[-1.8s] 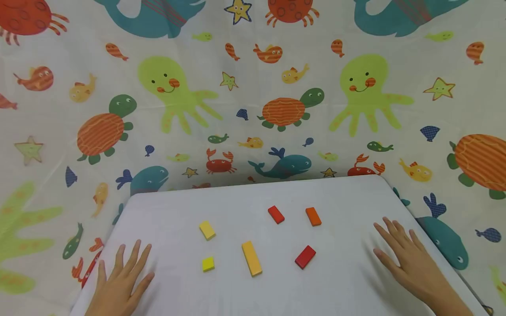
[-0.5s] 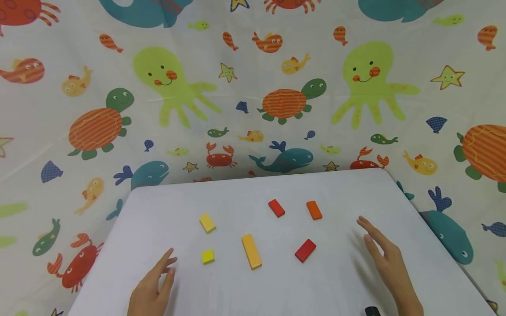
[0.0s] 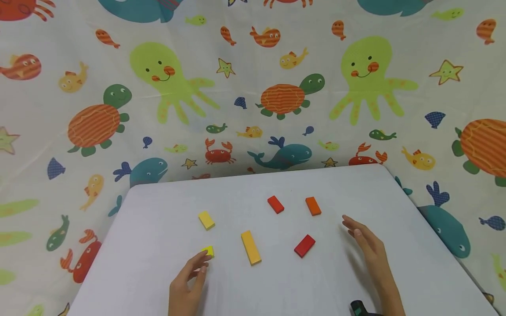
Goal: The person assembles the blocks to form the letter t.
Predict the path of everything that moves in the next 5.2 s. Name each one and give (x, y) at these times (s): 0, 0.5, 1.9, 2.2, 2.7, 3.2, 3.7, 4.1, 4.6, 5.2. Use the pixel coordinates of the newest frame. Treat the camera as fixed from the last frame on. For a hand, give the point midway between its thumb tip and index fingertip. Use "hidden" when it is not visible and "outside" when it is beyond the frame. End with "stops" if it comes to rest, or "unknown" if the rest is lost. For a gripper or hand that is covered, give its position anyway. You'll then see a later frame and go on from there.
long yellow block: (251, 248) (251, 248) (251, 248) (251, 248) (251, 248) (252, 247) (256, 243) (264, 240) (268, 240) (269, 240)
left hand: (201, 261) (227, 258) (249, 245) (250, 246) (246, 250) (247, 250) (251, 244) (260, 242) stops
right hand: (347, 225) (338, 227) (329, 211) (332, 211) (337, 210) (331, 212) (328, 211) (325, 201) (318, 205) (309, 210)

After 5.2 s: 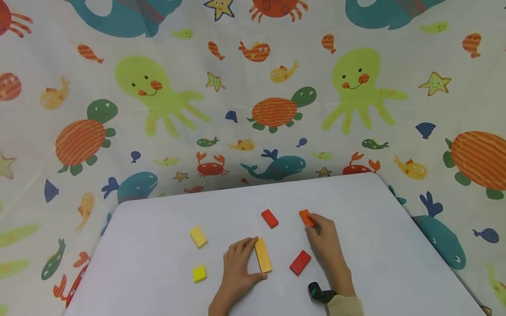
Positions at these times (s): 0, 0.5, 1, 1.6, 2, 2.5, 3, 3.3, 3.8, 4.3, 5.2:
long yellow block: (263, 255) (264, 255) (264, 255) (264, 254) (266, 254) (268, 252) (272, 251) (272, 251) (273, 251) stops
orange block: (308, 219) (307, 219) (307, 219) (307, 221) (301, 225) (293, 230) (283, 232) (281, 231) stops
left hand: (258, 257) (259, 256) (260, 256) (260, 255) (261, 255) (262, 254) (266, 253) (267, 253) stops
right hand: (304, 222) (302, 221) (305, 221) (305, 223) (299, 226) (289, 230) (279, 233) (277, 232) stops

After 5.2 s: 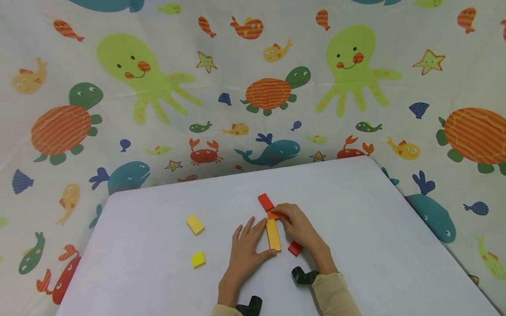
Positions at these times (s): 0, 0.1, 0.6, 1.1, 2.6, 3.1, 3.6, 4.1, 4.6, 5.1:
bright red block: (266, 202) (266, 202) (266, 202) (266, 202) (257, 212) (254, 217) (256, 220) (257, 224) (257, 225) (256, 228)
left hand: (268, 236) (268, 237) (266, 234) (257, 210) (254, 212) (253, 217) (255, 220) (257, 223) (257, 226) (258, 229)

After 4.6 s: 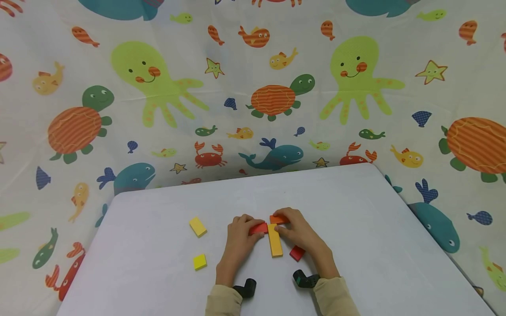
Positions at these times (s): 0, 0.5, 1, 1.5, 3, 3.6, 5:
bright red block: (259, 228) (259, 231) (259, 231) (258, 225) (266, 219) stops
left hand: (260, 229) (260, 232) (260, 232) (259, 224) (268, 222) stops

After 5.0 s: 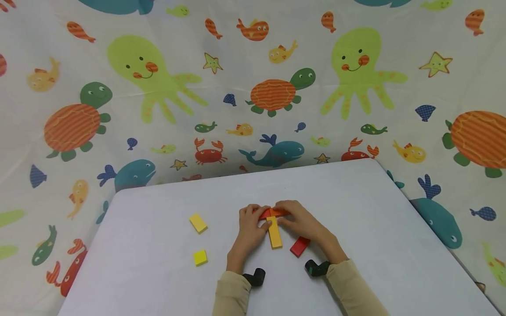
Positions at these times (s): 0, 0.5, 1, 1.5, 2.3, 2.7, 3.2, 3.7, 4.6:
dark red block: (300, 246) (300, 246) (300, 246) (299, 245) (298, 246) (292, 240) (276, 224) (263, 203) (269, 190)
right hand: (271, 216) (287, 216) (290, 235) (293, 247) (293, 250) (285, 245) (271, 226) (259, 205) (264, 193)

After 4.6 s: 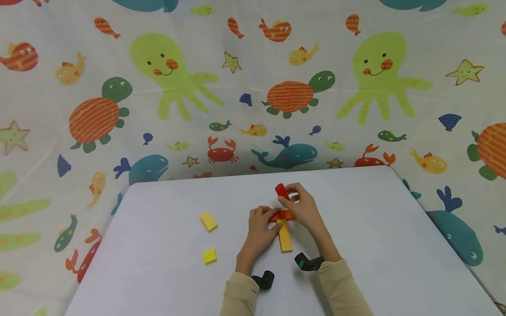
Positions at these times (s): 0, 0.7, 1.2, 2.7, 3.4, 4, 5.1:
dark red block: (282, 192) (285, 193) (284, 196) (278, 201) stops

